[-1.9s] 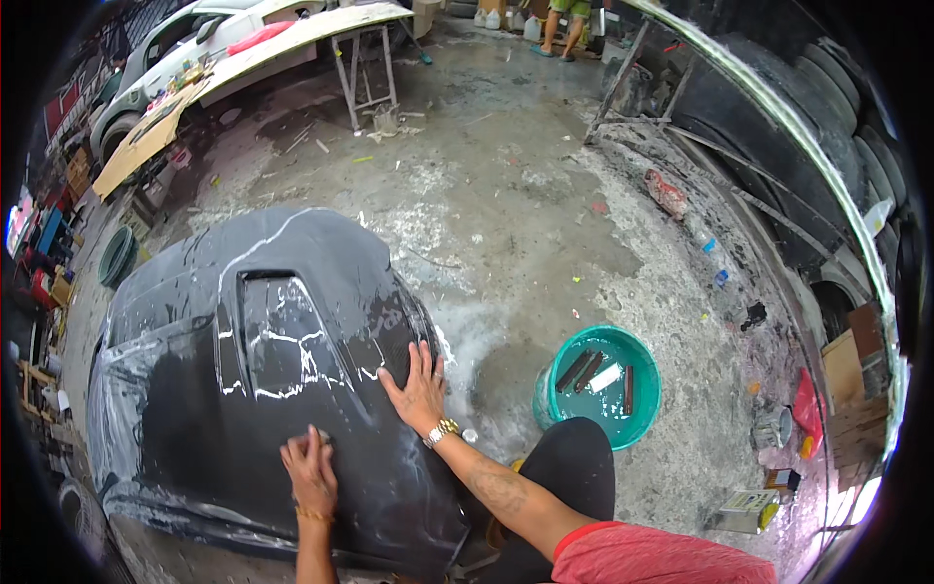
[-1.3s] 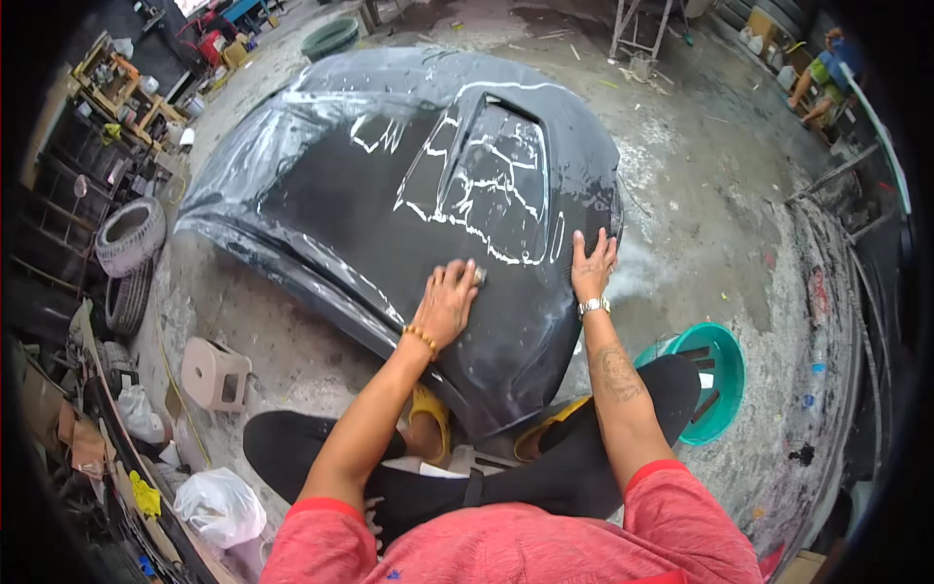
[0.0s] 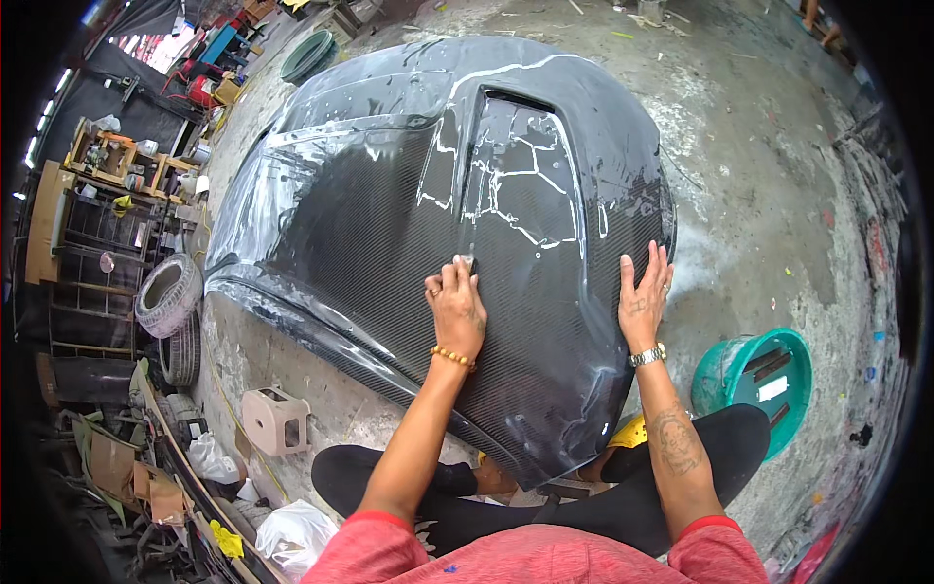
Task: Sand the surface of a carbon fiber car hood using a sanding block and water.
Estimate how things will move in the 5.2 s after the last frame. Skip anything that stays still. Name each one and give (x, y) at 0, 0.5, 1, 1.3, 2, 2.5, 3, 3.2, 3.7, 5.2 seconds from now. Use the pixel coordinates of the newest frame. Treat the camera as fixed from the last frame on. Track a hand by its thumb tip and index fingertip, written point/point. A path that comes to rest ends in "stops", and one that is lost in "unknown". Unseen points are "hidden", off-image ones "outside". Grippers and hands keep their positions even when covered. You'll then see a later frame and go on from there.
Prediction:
small sandpaper-wrapped sanding block: (458, 270) (461, 266) (454, 281) (464, 299) (458, 270) (447, 267) (442, 267) (442, 179) (426, 287) (446, 125)
left hand: (475, 267)/(465, 247) (469, 269)/(461, 251) (465, 287)/(454, 269) (480, 304)/(470, 282) (475, 269)/(465, 247) (462, 265)/(453, 243) (455, 261)/(448, 241) (468, 190)/(457, 177) (429, 289)/(419, 263) (470, 139)/(467, 128)
right hand: (624, 261)/(654, 242) (636, 235)/(654, 246) (620, 250)/(617, 280) (636, 248)/(639, 273) (623, 247)/(651, 264) (617, 260)/(650, 275) (614, 262)/(652, 276) (613, 263)/(651, 276) (614, 259)/(649, 270) (640, 254)/(665, 267)

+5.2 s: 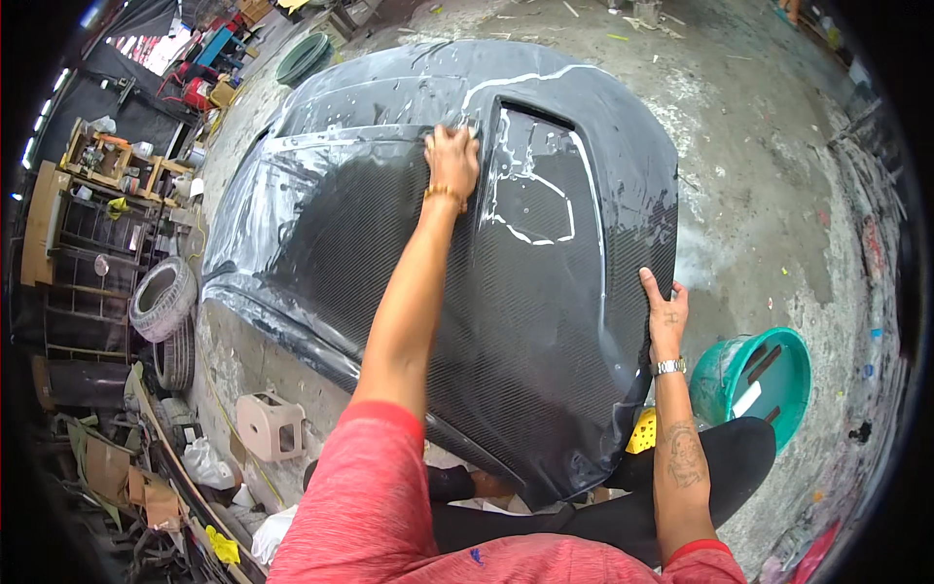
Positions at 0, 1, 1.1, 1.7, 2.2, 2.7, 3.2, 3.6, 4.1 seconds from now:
small sandpaper-wrapped sanding block: (454, 137) (398, 120) (470, 150) (489, 313) (535, 322) (620, 265) (470, 269) (475, 300) (478, 244)
left hand: (478, 151)/(475, 140) (474, 152)/(467, 143) (484, 162)/(477, 150) (510, 324)/(500, 300) (540, 323)/(540, 302) (614, 241)/(625, 241) (497, 267)/(499, 243) (499, 287)/(501, 262) (498, 245)/(483, 226)
right hand: (649, 274)/(673, 285) (659, 278)/(680, 289) (654, 269)/(678, 280) (769, 246)/(774, 264) (768, 351)/(759, 358) (647, 251)/(626, 265) (644, 256)/(690, 244) (651, 264)/(696, 254) (641, 263)/(688, 252)

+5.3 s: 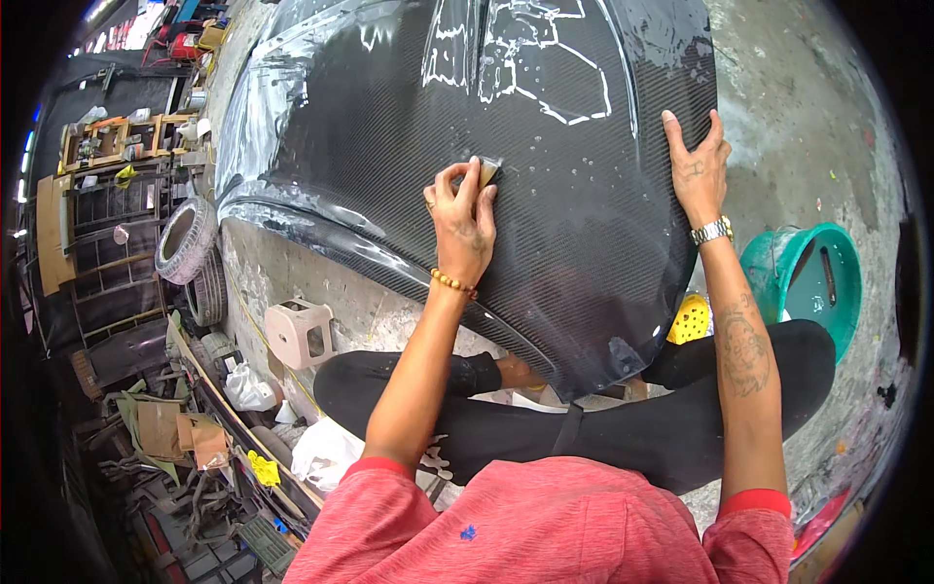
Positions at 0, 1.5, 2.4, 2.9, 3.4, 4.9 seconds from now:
small sandpaper-wrapped sanding block: (476, 177) (414, 107) (426, 98) (429, 19) outside (457, 81)
left hand: (478, 170)/(472, 143) (435, 113)/(431, 92) (449, 108)/(439, 88) (446, 21)/(438, 17) outside (476, 75)/(469, 62)
right hand: (661, 113)/(717, 111) (649, 110)/(704, 103) (653, 114)/(703, 107) (645, 125)/(696, 114) (652, 143)/(706, 129) (665, 143)/(718, 132)

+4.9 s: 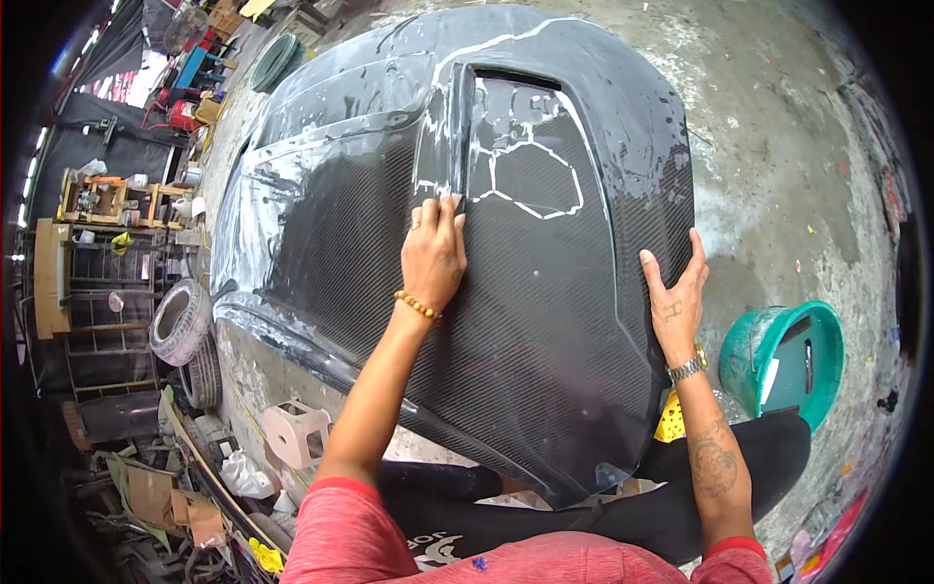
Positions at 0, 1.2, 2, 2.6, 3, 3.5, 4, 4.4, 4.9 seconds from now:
small sandpaper-wrapped sanding block: (441, 210) (409, 202) (395, 107) (376, 206) (333, 140) (332, 152) (330, 152) (325, 152) (320, 152)
left hand: (459, 204)/(452, 188) (423, 192)/(413, 174) (423, 109)/(413, 104) (394, 206)/(389, 177) (350, 153)/(356, 126) (359, 167)/(368, 134) (349, 167)/(357, 138) (348, 161)/(353, 135) (341, 159)/(336, 139)
right hand: (645, 255)/(697, 230) (639, 255)/(690, 229) (628, 239)/(679, 213) (634, 238)/(685, 213) (629, 238)/(682, 212) (632, 234)/(684, 210) stops

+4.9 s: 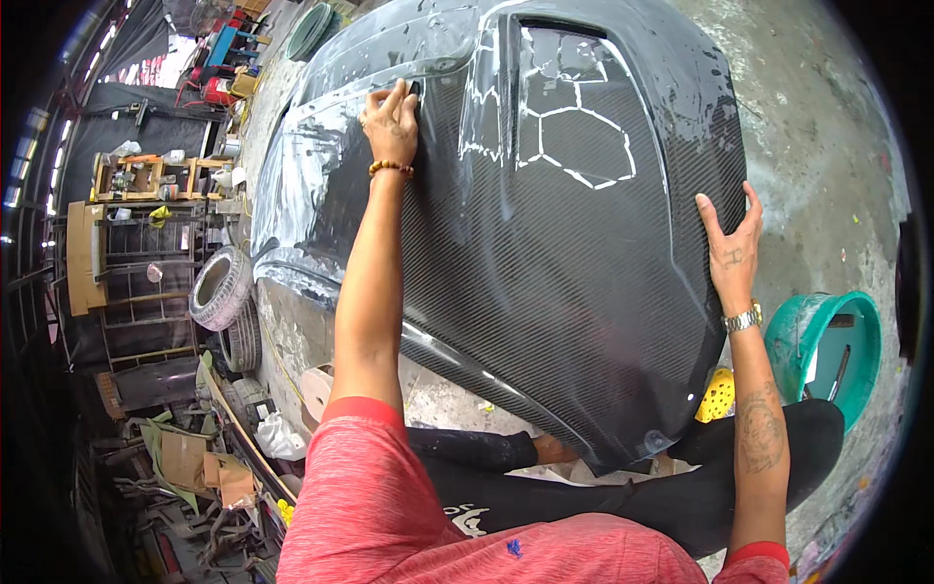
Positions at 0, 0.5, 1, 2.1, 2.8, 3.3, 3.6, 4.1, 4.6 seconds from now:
small sandpaper-wrapped sanding block: (401, 99) (421, 101) (489, 268) (413, 262) (388, 307) (383, 294) (383, 278) (380, 269) (386, 278)
left hand: (423, 107)/(419, 88) (439, 109)/(439, 87) (506, 271)/(499, 249) (427, 266)/(415, 243) (402, 313)/(385, 277) (391, 298)/(375, 265) (393, 278)/(377, 251) (384, 270)/(371, 241) (391, 280)/(376, 251)
right hand: (709, 204)/(756, 188) (715, 201)/(761, 185) (719, 182)/(749, 174) (872, 298)/(866, 299) (484, 135)/(511, 81) (542, 295)/(536, 230) (494, 217)/(506, 155) (491, 267)/(501, 204) (485, 211)/(499, 153)

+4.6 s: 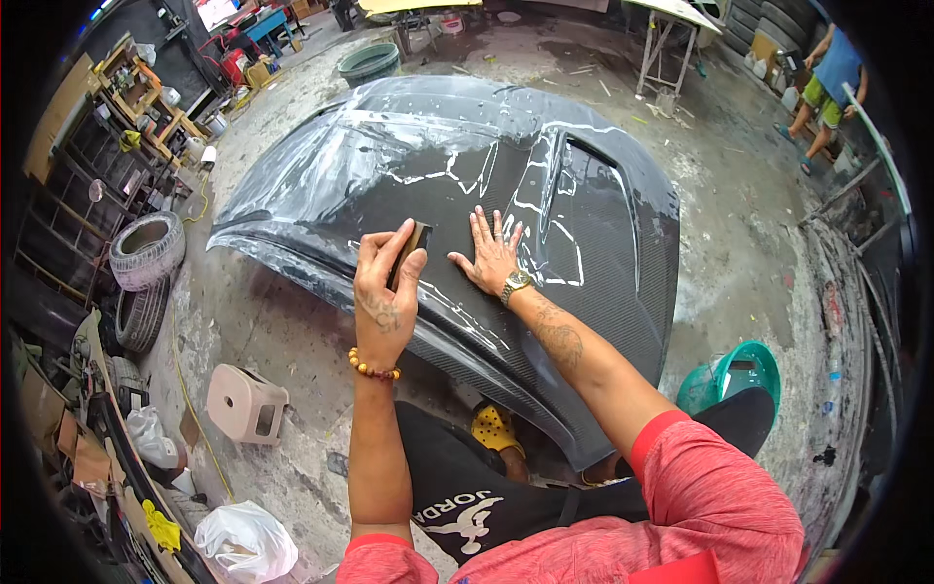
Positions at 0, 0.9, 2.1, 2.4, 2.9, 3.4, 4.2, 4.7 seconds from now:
small sandpaper-wrapped sanding block: (410, 250) (446, 260) (437, 259) (436, 260) (421, 200) (433, 255) (422, 223) (431, 251)
left hand: (419, 251)/(409, 224) (455, 265)/(451, 243) (453, 243)/(457, 224) (455, 249)/(455, 228) (432, 208)/(431, 191) (449, 243)/(450, 225) (437, 223)/(435, 205) (443, 238)/(445, 219)
right hand: (449, 255)/(476, 213) (627, 294)/(655, 273) (644, 307)/(671, 284) (642, 303)/(670, 280) (636, 299)/(665, 274) stops

